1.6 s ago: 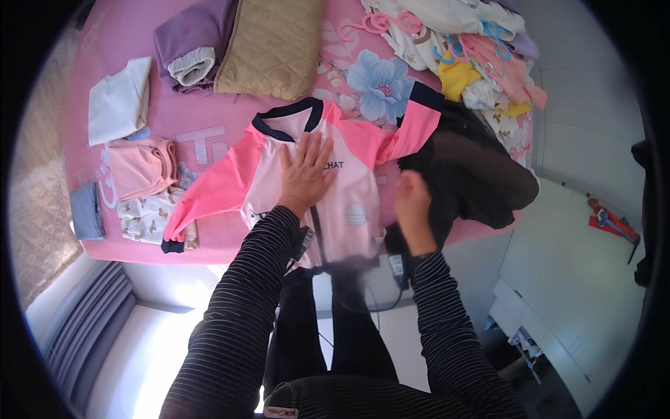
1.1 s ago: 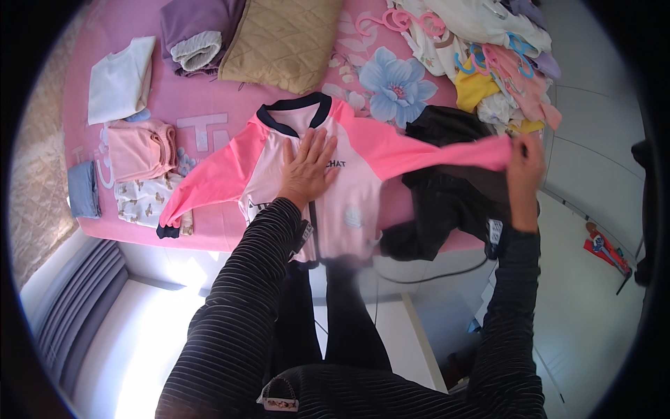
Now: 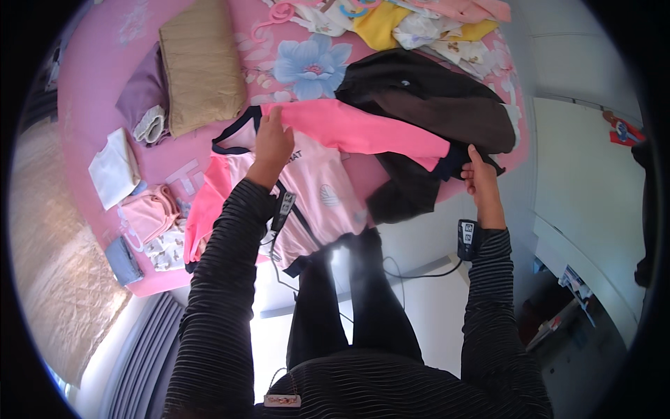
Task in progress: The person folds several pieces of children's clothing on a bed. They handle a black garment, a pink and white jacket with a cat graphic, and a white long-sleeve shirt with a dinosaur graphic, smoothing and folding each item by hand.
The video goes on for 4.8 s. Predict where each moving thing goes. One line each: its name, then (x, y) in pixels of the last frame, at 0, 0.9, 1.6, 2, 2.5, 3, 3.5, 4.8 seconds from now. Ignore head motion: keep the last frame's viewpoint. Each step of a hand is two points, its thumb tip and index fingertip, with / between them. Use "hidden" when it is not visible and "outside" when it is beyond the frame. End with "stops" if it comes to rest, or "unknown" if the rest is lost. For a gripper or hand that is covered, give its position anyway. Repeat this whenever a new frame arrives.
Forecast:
pink and white cat jacket: (295, 183) (297, 183) (288, 180) (299, 177) (286, 176) (283, 178) (286, 181) (297, 179)
left hand: (288, 130)/(280, 108) (292, 113)/(290, 93) (325, 128)/(321, 110) (318, 103)/(317, 98) (319, 120)/(309, 103) (340, 138)/(320, 112) (306, 199)/(297, 176) (318, 254)/(323, 251)
right hand: (467, 148)/(466, 168) (446, 144)/(448, 150) (455, 130)/(454, 126) (461, 136)/(461, 133) (462, 119)/(466, 113) (455, 110)/(464, 106) (375, 183)/(378, 176) (352, 235)/(351, 233)

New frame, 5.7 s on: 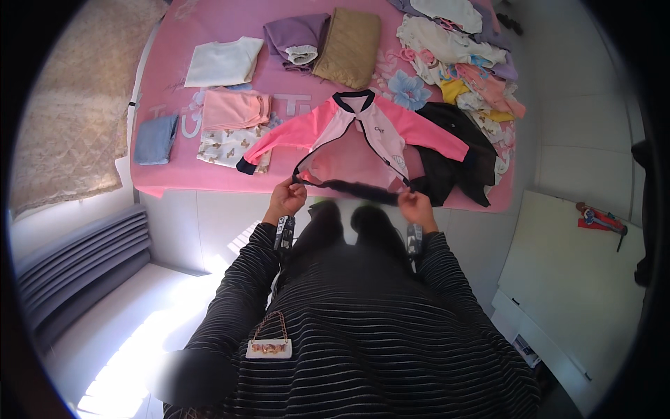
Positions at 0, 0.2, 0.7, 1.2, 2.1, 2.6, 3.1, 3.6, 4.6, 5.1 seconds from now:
pink and white cat jacket: (354, 138) (355, 142) (359, 140) (356, 148) (357, 145) (357, 144) (357, 143) (358, 147) (357, 155) (361, 143)
left hand: (292, 175)/(296, 174) (290, 175)/(294, 175) (305, 175)/(312, 175) (361, 184)/(362, 195) (370, 181)/(371, 183) (370, 171)/(371, 176) (360, 161)/(364, 170) (367, 193)/(368, 197) (344, 210)/(345, 211) (368, 187)/(365, 191)
right hand: (410, 192)/(409, 189) (415, 184)/(416, 184) (412, 181)/(410, 179) (384, 208)/(389, 210) (373, 179)/(365, 174) (373, 177)/(372, 175) (372, 196)/(372, 195) (376, 203)/(372, 211) (376, 204)/(378, 208) (383, 195)/(388, 200)

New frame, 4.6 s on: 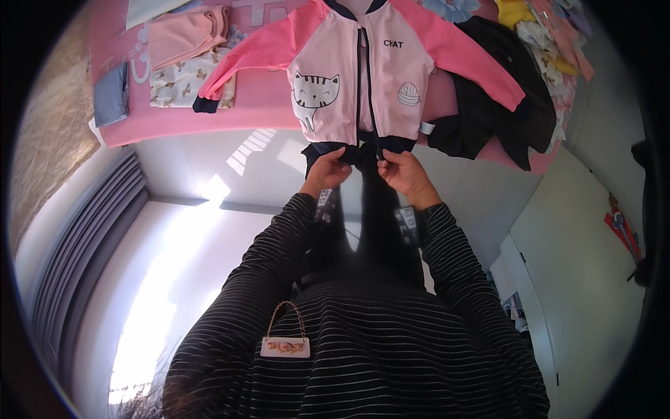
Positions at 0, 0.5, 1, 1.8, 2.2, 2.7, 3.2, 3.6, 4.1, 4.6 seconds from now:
pink and white cat jacket: (361, 73) (364, 63) (377, 53) (364, 50) (361, 46) (362, 56) (362, 52) (356, 58) (350, 80) (342, 79)
left hand: (342, 146)/(344, 147) (373, 130)/(368, 136) (390, 112)/(389, 113) (391, 104)/(391, 107) (382, 90)/(384, 100) (376, 109)/(372, 117) (369, 122)/(365, 132) (378, 146)/(368, 160) (347, 199)/(344, 210) (317, 105)/(320, 110)
right hand: (384, 149)/(386, 155) (394, 144)/(400, 153) (414, 120)/(416, 125) (408, 103)/(405, 113) (395, 98)/(391, 108) (396, 112)/(402, 127) (379, 118)/(376, 116) (380, 78)/(393, 73) outside (381, 72)/(371, 57)

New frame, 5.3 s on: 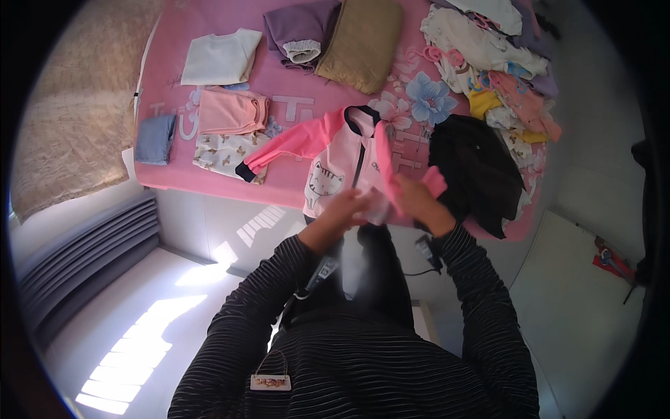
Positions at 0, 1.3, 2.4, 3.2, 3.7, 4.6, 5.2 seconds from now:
pink and white cat jacket: (348, 162) (321, 237) (365, 145) (365, 161) (363, 159) (365, 156) (380, 144)
left hand: (368, 196)/(370, 199) (206, 262)/(218, 249) (325, 198)/(320, 206) (309, 228)/(307, 224) (331, 169)/(326, 147) (352, 140)/(353, 118) (439, 160)/(452, 142)
right hand: (395, 190)/(394, 185) (461, 272)/(462, 267) (383, 205)/(399, 194) (401, 238)/(402, 232) (386, 193)/(399, 173) (380, 154)/(385, 132) (424, 199)/(429, 198)

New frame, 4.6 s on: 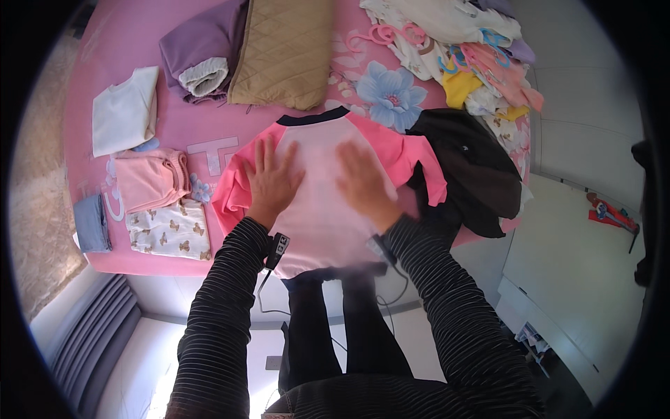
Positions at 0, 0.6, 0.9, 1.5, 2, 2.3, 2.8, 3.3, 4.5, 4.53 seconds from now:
pink and white cat jacket: (322, 192) (339, 177) (336, 190) (297, 201) (302, 202) (306, 203) (310, 193) (303, 193) (309, 195) (311, 197)
left hand: (300, 174)/(295, 145) (418, 173)/(431, 146) (419, 148)/(424, 139) (247, 186)/(254, 180) (294, 179)/(296, 164) (271, 186)/(267, 175) (247, 214)/(249, 207) (338, 230)/(323, 217) (342, 155)/(329, 143) (346, 149)/(335, 135)
right hand: (340, 182)/(341, 154) (407, 220)/(411, 217) (379, 233)/(385, 227) (330, 266)/(329, 257) (349, 240)/(346, 233) (375, 142)/(359, 124) (362, 113)/(363, 110) (351, 259)/(357, 254) (344, 229)/(340, 227) (341, 229)/(337, 227)

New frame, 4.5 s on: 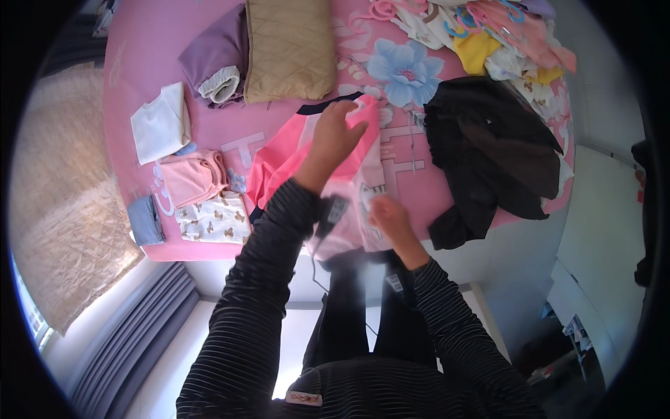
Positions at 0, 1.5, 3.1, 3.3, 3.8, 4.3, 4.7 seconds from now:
left hand: (364, 130)/(353, 119) (365, 97)/(362, 99) (369, 307)/(376, 299) (373, 282)/(371, 269) (370, 179)/(377, 183) (352, 176)/(360, 177) (352, 179)/(356, 179)
right hand: (371, 210)/(368, 208) (377, 245)/(375, 244) (380, 112)/(374, 108) (377, 113)/(371, 112) (376, 137)/(372, 137) (395, 161)/(392, 161) (384, 204)/(383, 194)

